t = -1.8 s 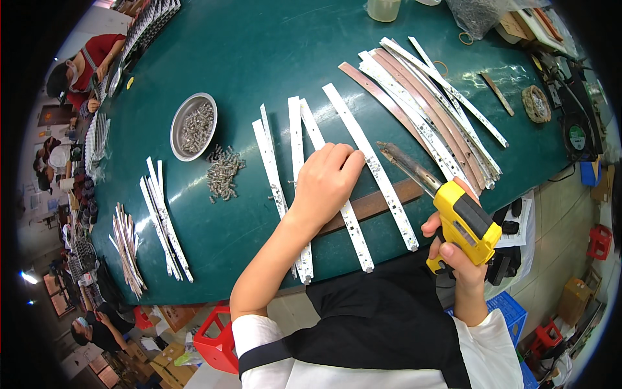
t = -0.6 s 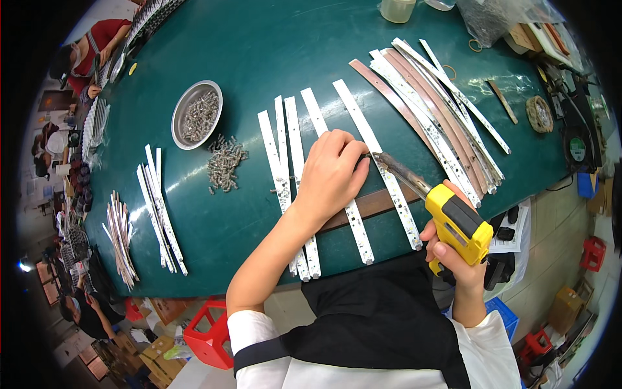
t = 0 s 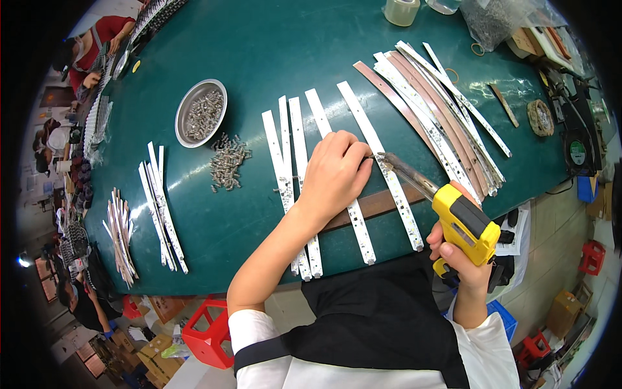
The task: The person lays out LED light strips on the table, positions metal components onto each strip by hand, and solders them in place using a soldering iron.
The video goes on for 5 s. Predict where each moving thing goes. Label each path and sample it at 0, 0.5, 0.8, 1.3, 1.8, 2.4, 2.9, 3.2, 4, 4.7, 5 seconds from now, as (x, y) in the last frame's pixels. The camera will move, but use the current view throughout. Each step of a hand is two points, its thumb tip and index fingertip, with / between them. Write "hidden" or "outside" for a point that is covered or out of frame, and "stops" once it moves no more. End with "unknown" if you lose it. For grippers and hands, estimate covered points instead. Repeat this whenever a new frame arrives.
yellow soldering gun: (460, 222) (458, 219) (469, 220) (467, 217) (475, 213) (444, 226) (424, 232) (410, 233) (495, 217) (543, 242) (549, 251)
bunch of white LED strips: (313, 180) (313, 180) (313, 180) (313, 180) (313, 180) (325, 180) (325, 183) (315, 185) (131, 203) (165, 206) (165, 206)
right hand: (440, 244)/(451, 185) (442, 242)/(452, 183) (452, 243)/(462, 182) (449, 244)/(456, 182) (467, 242)/(463, 174) (435, 261)/(435, 180) (414, 266)/(407, 185) (403, 269)/(393, 187) (492, 246)/(491, 173) (533, 259)/(546, 211) (537, 266)/(541, 236)

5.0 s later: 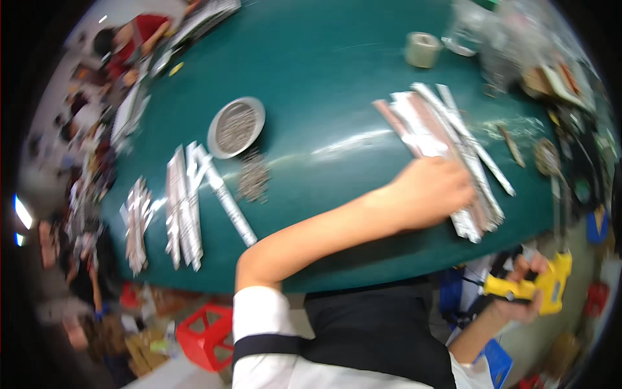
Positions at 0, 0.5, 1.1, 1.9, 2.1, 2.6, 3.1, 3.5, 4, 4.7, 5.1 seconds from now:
yellow soldering gun: (550, 282) (554, 254) (544, 278) (501, 243) (477, 233) (463, 241) (475, 252) (467, 250) (454, 261) (472, 266) (463, 274)
bunch of white LED strips: (463, 146) (463, 146) (468, 154) (363, 199) (355, 202) (362, 198) (368, 192) (368, 192) (365, 196) (384, 199) (385, 202)
left hand: (443, 200)/(449, 188) (225, 234)/(221, 222) (454, 170)/(479, 168) (355, 217)/(386, 208) (341, 214)/(370, 205) (347, 220)/(367, 205) (363, 222)/(347, 219) (336, 214)/(324, 230) (349, 210)/(342, 204) (380, 232)/(388, 200) (395, 244)/(395, 212)
right hand: (538, 297)/(543, 268) (541, 271)/(547, 244) (534, 297)/(543, 260) (492, 270)/(489, 218) (468, 257)/(458, 209) (456, 272)/(442, 225) (460, 278)/(463, 221) (455, 278)/(460, 212) (438, 288)/(451, 220) (456, 290)/(473, 227) (446, 297)/(468, 234)

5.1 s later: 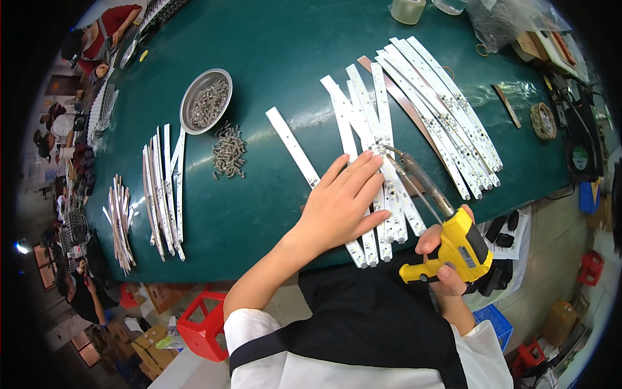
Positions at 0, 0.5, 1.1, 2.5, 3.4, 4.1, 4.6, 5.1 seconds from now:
yellow soldering gun: (460, 243) (459, 241) (466, 233) (485, 229) (461, 242) (476, 236) (480, 227) (463, 217)
bunch of white LED strips: (369, 167) (355, 173) (360, 173) (356, 176) (355, 174) (351, 174) stops
left hand: (384, 212)/(382, 178) (373, 217)/(379, 180) (389, 213)/(392, 177) (394, 204)/(401, 175) (383, 214)/(388, 177) (332, 210)/(330, 164) (344, 202)/(340, 166) (347, 201)/(342, 164)
right hand: (443, 268)/(463, 199) (445, 269)/(457, 196) (454, 260)/(465, 190) (471, 253)/(482, 186) (443, 265)/(459, 199) (459, 261)/(477, 191) (465, 258)/(469, 178) (447, 250)/(450, 172)

